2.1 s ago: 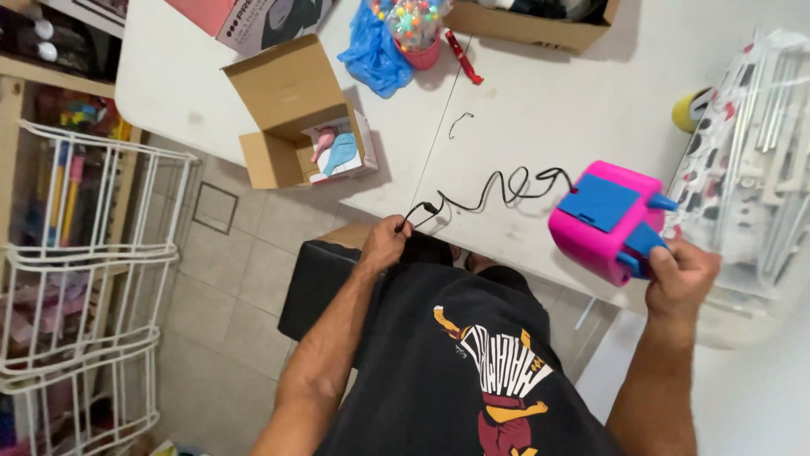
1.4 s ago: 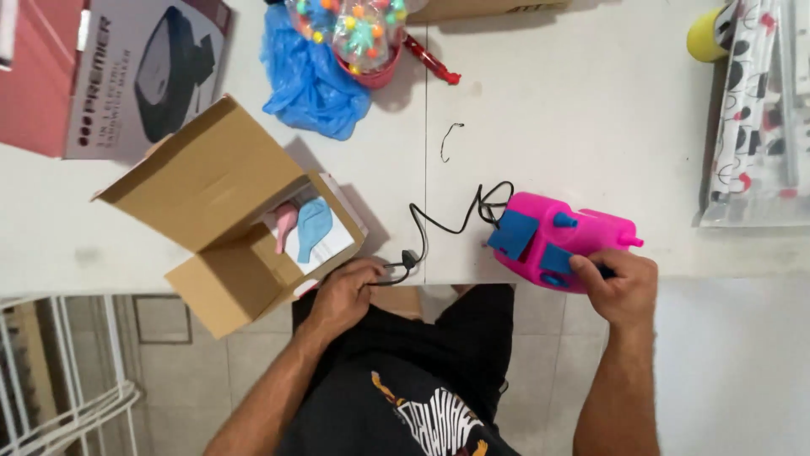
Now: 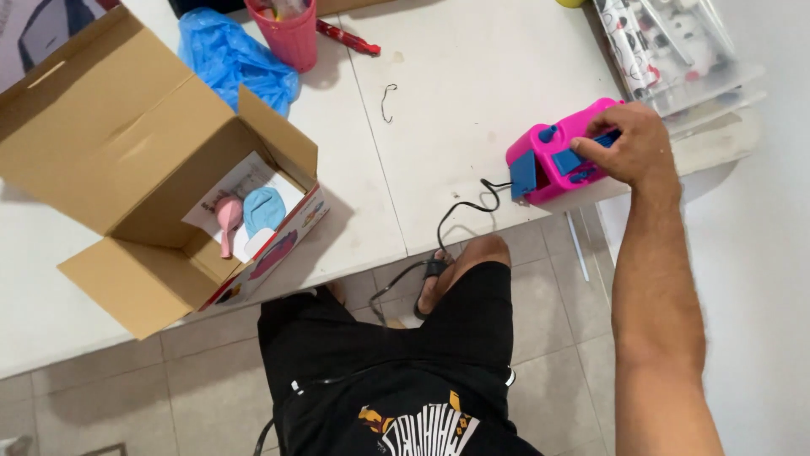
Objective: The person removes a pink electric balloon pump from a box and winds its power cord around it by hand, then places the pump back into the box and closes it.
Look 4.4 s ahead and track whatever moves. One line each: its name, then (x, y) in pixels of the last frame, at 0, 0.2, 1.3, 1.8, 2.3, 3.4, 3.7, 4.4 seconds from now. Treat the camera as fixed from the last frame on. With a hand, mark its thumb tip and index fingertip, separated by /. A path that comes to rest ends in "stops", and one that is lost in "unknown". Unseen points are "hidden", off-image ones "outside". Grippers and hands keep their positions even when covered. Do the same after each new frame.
black power cord: (443, 225) (443, 225) (480, 201) (463, 217) (464, 246) (476, 267) (484, 274) (520, 233)
right hand: (574, 142)/(591, 132) (548, 184)/(555, 191) (500, 220)/(525, 192) (492, 196)/(501, 160) (469, 266)/(476, 248) (487, 304)/(480, 268) (514, 234)/(509, 226) (500, 272)/(501, 261)

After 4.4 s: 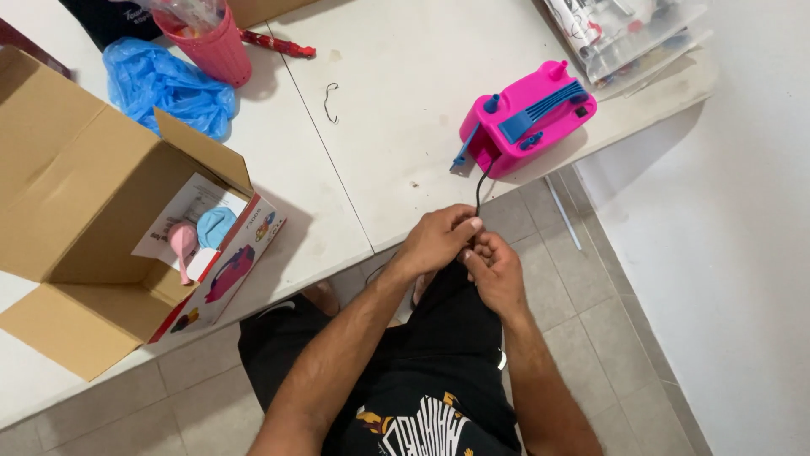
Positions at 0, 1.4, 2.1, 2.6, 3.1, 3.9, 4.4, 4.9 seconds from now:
left hand: (482, 222)/(480, 215) (484, 194)/(490, 169) (463, 219)/(470, 209) (463, 205)/(458, 202) (466, 192)/(465, 190) (455, 186)/(460, 181) (464, 234)/(490, 187) (491, 196)/(495, 191)
right hand: (465, 252)/(464, 241) (496, 189)/(515, 174) (497, 211)/(506, 174) (495, 221)/(506, 188) (476, 232)/(487, 208) (472, 222)/(490, 197) (484, 219)/(493, 192) (497, 203)/(488, 214)

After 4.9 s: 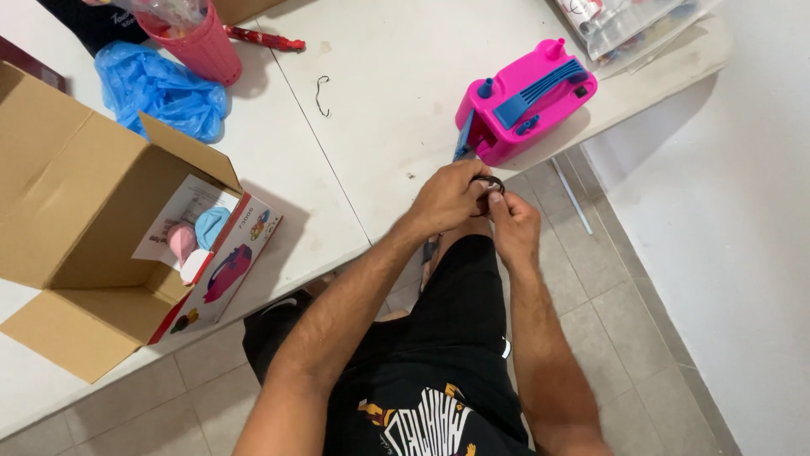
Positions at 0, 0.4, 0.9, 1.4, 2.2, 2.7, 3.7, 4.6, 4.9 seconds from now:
black power cord: (486, 190) (490, 184) (489, 177) (475, 167) (489, 189) (494, 188) (471, 176) (490, 188) (497, 190)
left hand: (488, 184)/(492, 179) (498, 182)/(491, 179) (505, 175)/(499, 174) (494, 151)/(496, 157) (499, 220)/(495, 187) (494, 199)/(492, 203) (489, 169)/(484, 175) (500, 195)/(492, 193) (502, 200)/(497, 192)
right hand: (496, 192)/(487, 203) (489, 184)/(483, 189) (490, 182)/(486, 206) (473, 224)/(468, 220) (502, 189)/(501, 195) (499, 189)/(511, 188) (469, 211)/(467, 209) (498, 199)/(496, 215) (501, 198)/(498, 201)

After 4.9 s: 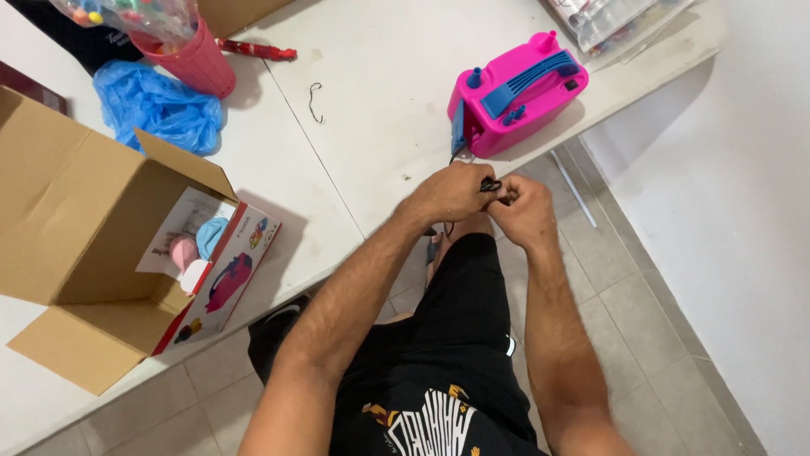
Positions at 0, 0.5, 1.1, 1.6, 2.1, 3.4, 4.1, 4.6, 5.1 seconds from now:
black power cord: (491, 186) (484, 172) (458, 159) (486, 168) (479, 163) (481, 171) (477, 167) (458, 159) (468, 166)
left hand: (496, 195)/(491, 188) (513, 195)/(496, 183) (465, 137)/(480, 141) (490, 163)/(489, 173) (489, 154)/(483, 165) (480, 187)/(492, 166) (500, 164)/(497, 173) (479, 147)/(478, 160) (494, 153)/(488, 170)
right hand: (495, 194)/(493, 197) (487, 190)/(480, 205) (460, 223)/(456, 232) (492, 181)/(494, 189) (493, 202)/(485, 200) (511, 172)/(507, 157) (481, 181)/(474, 187) (525, 172)/(524, 171) (481, 196)/(478, 198)

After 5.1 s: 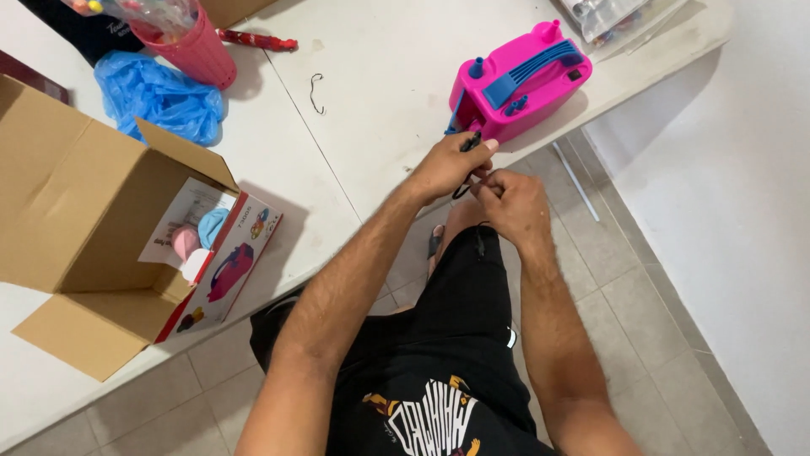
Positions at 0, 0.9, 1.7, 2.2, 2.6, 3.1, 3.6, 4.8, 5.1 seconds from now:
black power cord: (470, 158) (471, 157) (467, 154) (478, 152) (474, 166) (487, 171) (468, 172) (466, 179) (459, 181)
left hand: (496, 145)/(489, 162) (501, 154)/(488, 163) (489, 159)/(491, 161) (492, 148)/(485, 158) (512, 178)/(500, 167) (473, 202)/(478, 121) (467, 198)/(473, 125) (459, 184)/(474, 134) (451, 173)/(452, 170)
right hand: (482, 189)/(479, 190) (476, 183)/(489, 155) (477, 195)/(482, 202) (515, 168)/(505, 147) (475, 181)/(485, 157) (465, 170)/(475, 158) (467, 168)/(466, 173) (478, 143)/(479, 165) (469, 149)/(472, 169)

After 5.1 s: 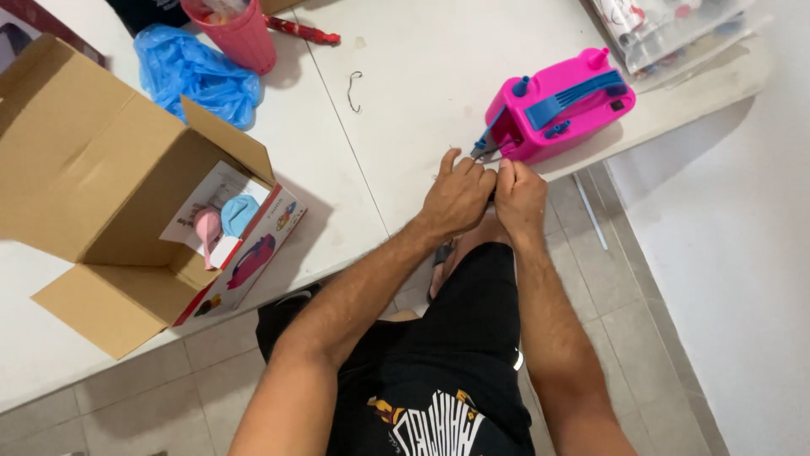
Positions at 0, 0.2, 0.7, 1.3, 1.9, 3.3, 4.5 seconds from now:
black power cord: (491, 193) (487, 186) (500, 172) (491, 170) (498, 178) (481, 165) (490, 174)
black twist tie: (352, 91) (352, 91) (355, 81) (473, 187) (490, 196) hidden hidden
left hand: (484, 183)/(485, 181) (481, 182)/(482, 184) (446, 168)/(442, 171) (468, 188)/(475, 174) (486, 188)/(498, 156) (494, 190)/(502, 166) (490, 193)/(501, 165)
right hand: (506, 162)/(506, 182) (487, 146)/(492, 148) (359, 103)/(364, 102) (477, 195)/(472, 189) (494, 189)/(512, 188) (491, 170)/(501, 159) (487, 185)/(489, 185)

